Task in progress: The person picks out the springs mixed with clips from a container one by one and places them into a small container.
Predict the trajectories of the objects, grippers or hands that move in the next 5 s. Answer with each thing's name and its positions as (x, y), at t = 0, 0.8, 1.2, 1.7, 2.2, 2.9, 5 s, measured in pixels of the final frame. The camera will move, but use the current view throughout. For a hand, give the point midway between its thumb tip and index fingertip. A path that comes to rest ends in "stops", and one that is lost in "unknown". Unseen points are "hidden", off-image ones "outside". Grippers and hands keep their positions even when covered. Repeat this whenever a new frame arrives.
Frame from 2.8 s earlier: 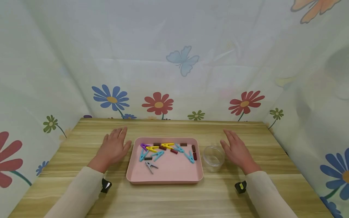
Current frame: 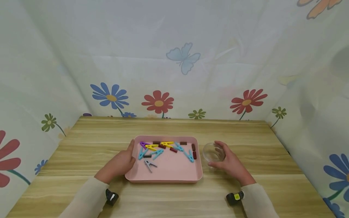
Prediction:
left hand: (132, 147) (132, 147) (133, 147) (134, 146) (141, 149) (147, 153) (151, 155)

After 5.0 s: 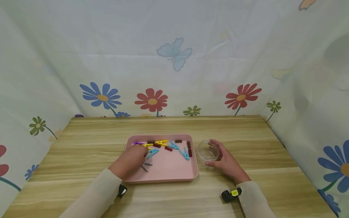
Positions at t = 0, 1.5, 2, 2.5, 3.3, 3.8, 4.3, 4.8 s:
black spring: hidden (152, 151) (156, 150) (161, 149) (168, 148) (176, 147) (182, 147) (189, 147)
left hand: (146, 155) (153, 150) (158, 150) (163, 149) (170, 147) (176, 147) (182, 147) (190, 148)

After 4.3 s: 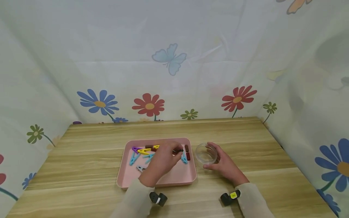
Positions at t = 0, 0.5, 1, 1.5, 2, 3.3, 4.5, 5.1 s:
black spring: (179, 151) (186, 150) (190, 151) (195, 150) (201, 150) hidden (198, 154) (198, 154)
left hand: (180, 150) (187, 151) (190, 151) (194, 150) (199, 149) (203, 151) (196, 146) (189, 145)

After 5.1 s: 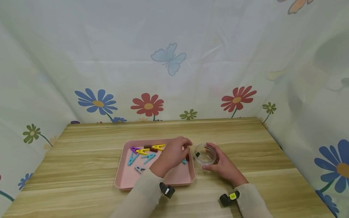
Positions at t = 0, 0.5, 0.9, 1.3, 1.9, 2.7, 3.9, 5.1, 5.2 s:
left hand: (188, 146) (183, 143) (176, 145) (171, 147) (168, 151) (166, 152) (165, 154) (172, 152) (172, 152)

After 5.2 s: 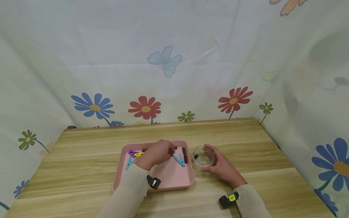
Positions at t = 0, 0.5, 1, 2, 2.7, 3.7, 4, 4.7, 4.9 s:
dark red spring: (171, 152) (174, 152) (178, 152) (188, 151) (192, 151) (199, 154) (202, 158) (209, 160) (209, 160)
left hand: (170, 155) (173, 154) (178, 154) (188, 150) (193, 151) (198, 152) (198, 152) (193, 148) (190, 146)

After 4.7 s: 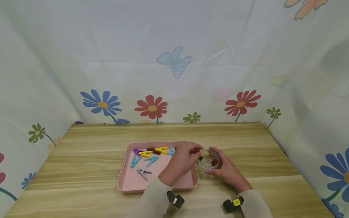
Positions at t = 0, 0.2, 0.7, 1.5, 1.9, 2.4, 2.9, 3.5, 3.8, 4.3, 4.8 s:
left hand: (198, 150) (196, 148) (186, 143) (170, 139) (165, 140) (162, 143) (159, 146) (157, 151) stops

